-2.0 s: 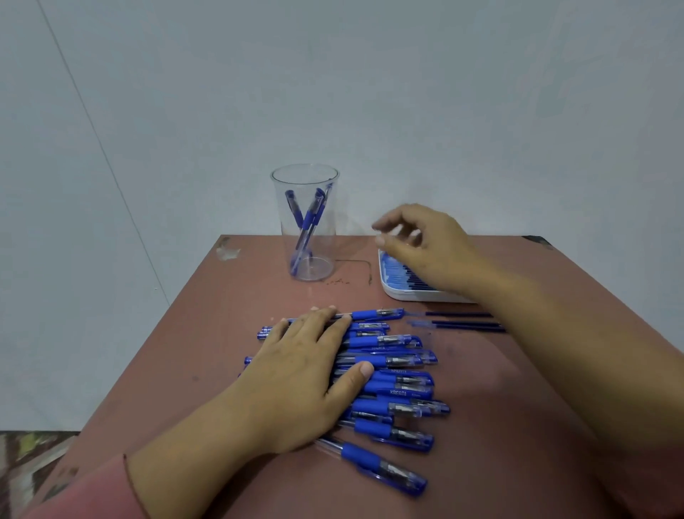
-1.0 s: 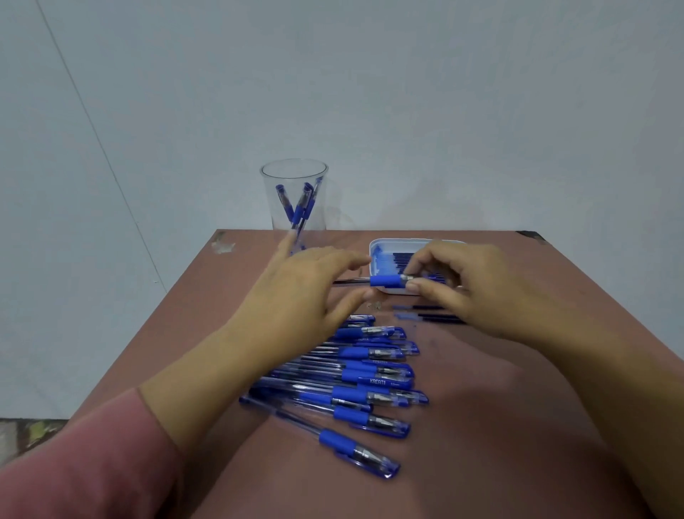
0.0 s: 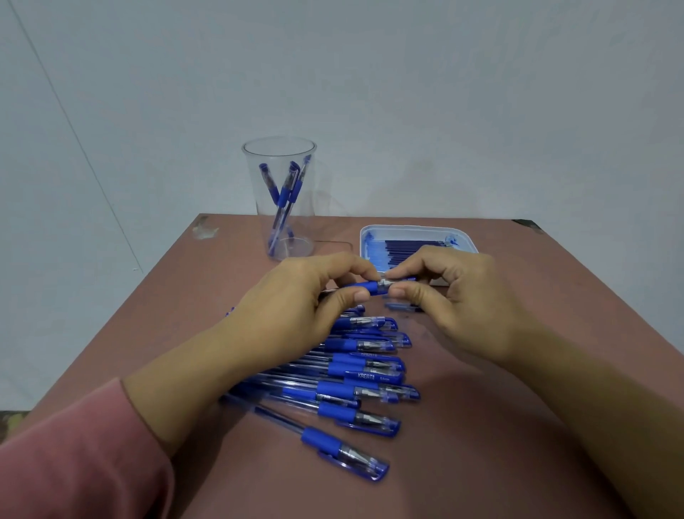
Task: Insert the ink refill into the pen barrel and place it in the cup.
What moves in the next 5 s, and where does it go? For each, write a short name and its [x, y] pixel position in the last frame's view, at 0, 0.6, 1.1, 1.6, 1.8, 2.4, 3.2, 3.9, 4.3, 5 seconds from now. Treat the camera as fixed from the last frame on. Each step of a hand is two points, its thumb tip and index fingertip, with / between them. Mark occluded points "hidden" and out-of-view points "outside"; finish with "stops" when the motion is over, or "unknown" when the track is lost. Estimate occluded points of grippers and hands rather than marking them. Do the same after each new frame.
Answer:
blue gel pen with clear barrel: [353, 289] [340, 289] [353, 290] [352, 287] [350, 286] [350, 286] [352, 287] [340, 280] [343, 282] [344, 285]
clear pen cap with blue clip: [395, 284] [420, 320] [421, 328] stops
silver cone pen tip: hidden [381, 287] [391, 288] [390, 286] [395, 284] [394, 285] [388, 286] [404, 316] stops
blue ink refill: hidden hidden hidden hidden hidden hidden hidden [379, 279] [386, 281] [399, 282]
left hand: [366, 291]/[381, 273] [346, 298]/[366, 281] [362, 296]/[379, 269] [362, 293]/[377, 269] [361, 291]/[375, 268] [362, 292]/[376, 269] [362, 293]/[376, 269] [352, 288]/[368, 263] [355, 290]/[371, 264] [359, 293]/[372, 264]
right hand: [389, 285]/[385, 277] [414, 317]/[423, 317] [402, 284]/[388, 279] [390, 293]/[386, 276] [389, 293]/[387, 278] [387, 295]/[385, 275] [391, 287]/[383, 283] [404, 306]/[384, 308] [401, 285]/[395, 264] [412, 287]/[401, 279]

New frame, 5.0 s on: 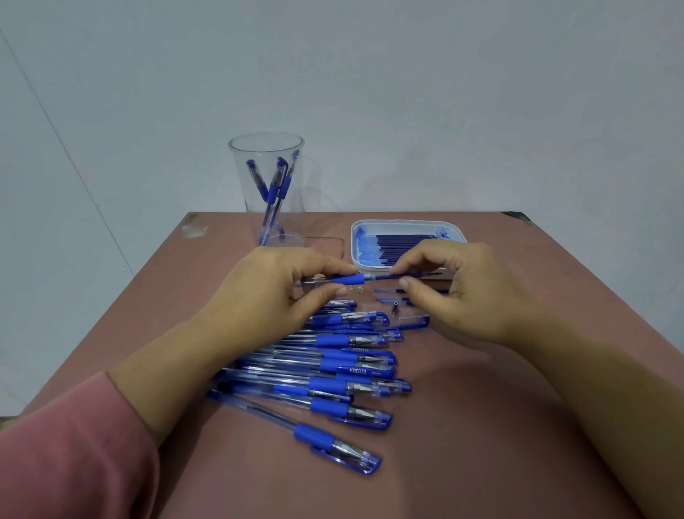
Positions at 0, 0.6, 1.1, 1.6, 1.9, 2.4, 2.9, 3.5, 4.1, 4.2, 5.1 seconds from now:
blue gel pen with clear barrel: [333, 280] [336, 283] [323, 270] [323, 269] [321, 268] [321, 269] [321, 264] [320, 260] [327, 276] [333, 284] [333, 277]
blue ink refill: [389, 276] [408, 280] [412, 286] [412, 291] [412, 291] [412, 291] [412, 291] [412, 291] [412, 291] hidden hidden
blue ink refill: hidden hidden hidden hidden hidden [402, 241] [432, 263] [420, 257] [410, 273] [385, 281] [378, 275]
left hand: [349, 288]/[363, 259] [349, 289]/[366, 266] [334, 277]/[344, 254] [337, 278]/[349, 254] [335, 275]/[345, 251] [337, 275]/[345, 253] [332, 271]/[340, 244] [328, 271]/[337, 246] [339, 284]/[356, 263] [344, 292]/[361, 270] [346, 286]/[361, 258]
right hand: [403, 281]/[392, 274] [392, 287]/[378, 265] [408, 288]/[397, 282] [420, 245]/[409, 234] [401, 261]/[394, 241] [399, 243]/[391, 232] [428, 273]/[420, 262] [417, 264]/[411, 254] [404, 274]/[399, 268] [389, 285]/[383, 275] [393, 284]/[381, 261]

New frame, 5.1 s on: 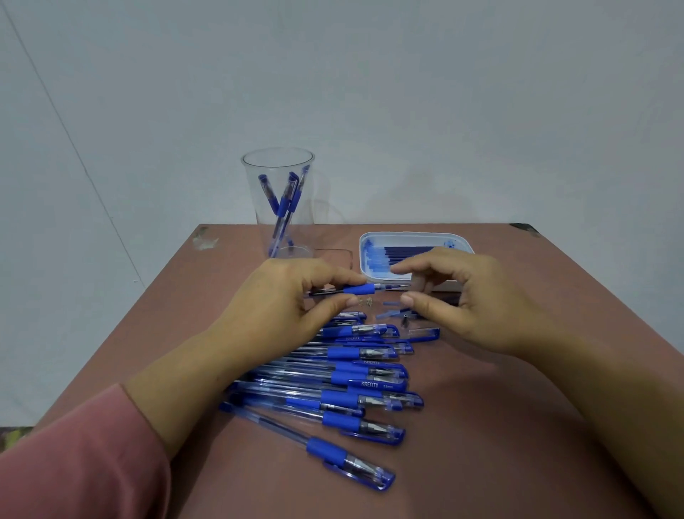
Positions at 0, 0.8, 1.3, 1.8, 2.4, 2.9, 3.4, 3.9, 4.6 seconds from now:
clear pen cap with blue clip: [424, 335] [424, 335] [424, 335] [424, 335] [424, 335] [424, 335] [424, 335] [424, 335] [429, 289]
silver cone pen tip: [405, 322] [404, 321] [407, 281] [383, 289] [391, 288] stops
right hand: [403, 297]/[391, 273] [402, 321]/[387, 314] [406, 289]/[405, 281] [386, 294]/[383, 287] [385, 299]/[385, 274] [384, 290]/[382, 285] [386, 298]/[383, 276] [402, 316]/[401, 288] [416, 299]/[417, 290]

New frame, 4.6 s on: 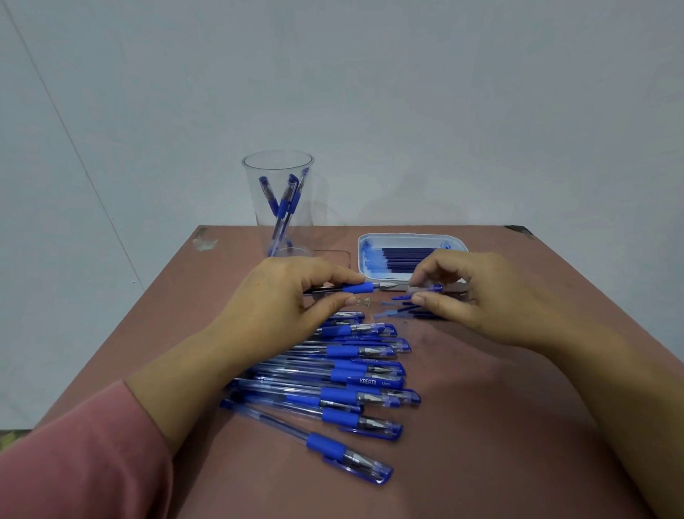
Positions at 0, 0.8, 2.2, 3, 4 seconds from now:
blue gel pen with clear barrel: [343, 289] [349, 295] [294, 159] [273, 209] [273, 209]
clear pen cap with blue clip: [425, 288] [398, 292] [321, 131] [256, 182] hidden
blue gel pen with clear barrel: hidden hidden [315, 318] [315, 318] [354, 279]
left hand: [352, 297]/[369, 271] [363, 299]/[373, 278] [340, 352]/[334, 295] [344, 348]/[333, 296] [377, 285]/[382, 261]
right hand: [413, 298]/[414, 289] [387, 298]/[386, 287] [318, 136]/[331, 122] [369, 322]/[357, 309] [401, 275]/[399, 269]

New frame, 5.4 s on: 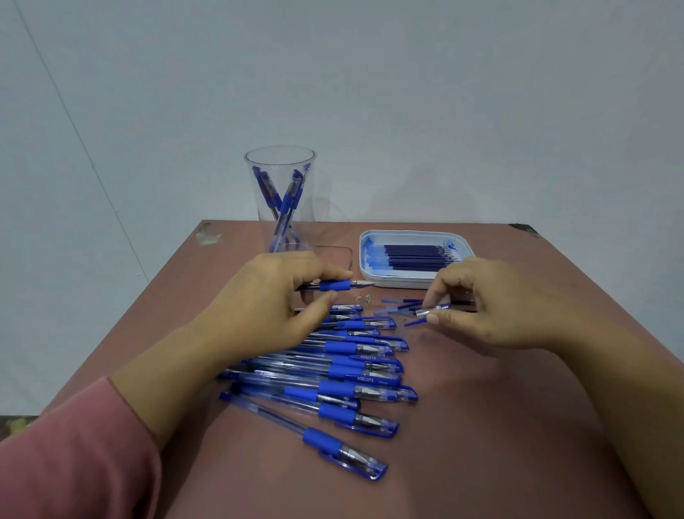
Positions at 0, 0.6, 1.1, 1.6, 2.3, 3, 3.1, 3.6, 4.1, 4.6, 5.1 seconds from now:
blue gel pen with clear barrel: [322, 286] [340, 292] [343, 294] [340, 292] [339, 289] [338, 289] [337, 287] [327, 287] [332, 291] stops
clear pen cap with blue clip: [429, 315] [417, 332] stops
silver cone pen tip: [363, 284] [382, 291] [380, 292] [375, 290] [375, 287] [372, 288] [373, 287] [407, 315] [392, 318] stops
blue ink refill: hidden hidden hidden hidden hidden hidden hidden [368, 287] [376, 291] [392, 285] [403, 292]
left hand: [332, 292]/[351, 272] [355, 302]/[368, 274] [354, 300]/[373, 272] [353, 298]/[370, 269] [351, 295]/[368, 270] [346, 291]/[360, 275] [346, 290]/[358, 276] [338, 292]/[350, 275] [345, 297]/[358, 279] [350, 292]/[362, 273] [353, 300]/[366, 279]
right hand: [426, 316]/[427, 311] [405, 298]/[396, 278] [380, 299]/[373, 280] [380, 293]/[374, 286] [380, 289]/[371, 276] [372, 291]/[365, 282] [375, 292]/[369, 281] [409, 309]/[394, 314] [391, 297]/[387, 275] [407, 292]/[404, 282] [386, 298]/[371, 273]

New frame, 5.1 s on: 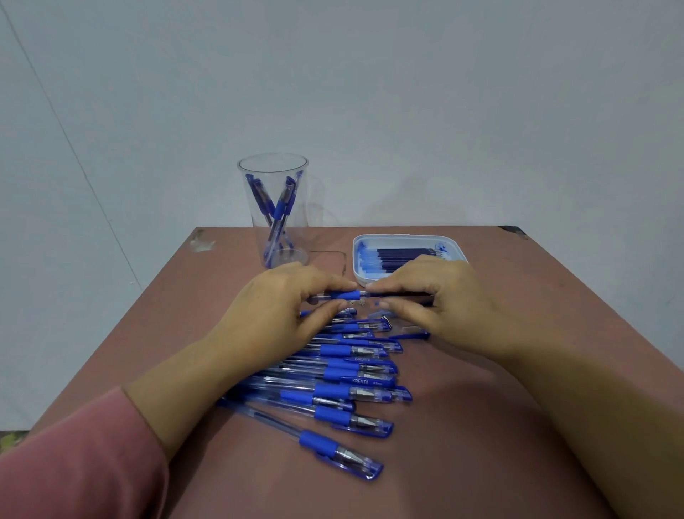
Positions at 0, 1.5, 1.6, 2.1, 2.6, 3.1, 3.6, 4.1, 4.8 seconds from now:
silver cone pen tip: [386, 320] [386, 320] [386, 320] [394, 311] [396, 296] [396, 291] [383, 285] [394, 291] [399, 318]
left hand: [347, 303]/[359, 282] [333, 295]/[345, 272] [333, 294]/[345, 273] [336, 294]/[348, 273] [340, 297]/[351, 276] stops
right hand: [379, 301]/[363, 276] [385, 319]/[371, 303] [384, 319]/[367, 304] [392, 315]/[395, 310] [399, 302]/[393, 294] [387, 302]/[392, 291] [381, 294]/[376, 281] [388, 296]/[385, 289] [399, 311]/[380, 315]

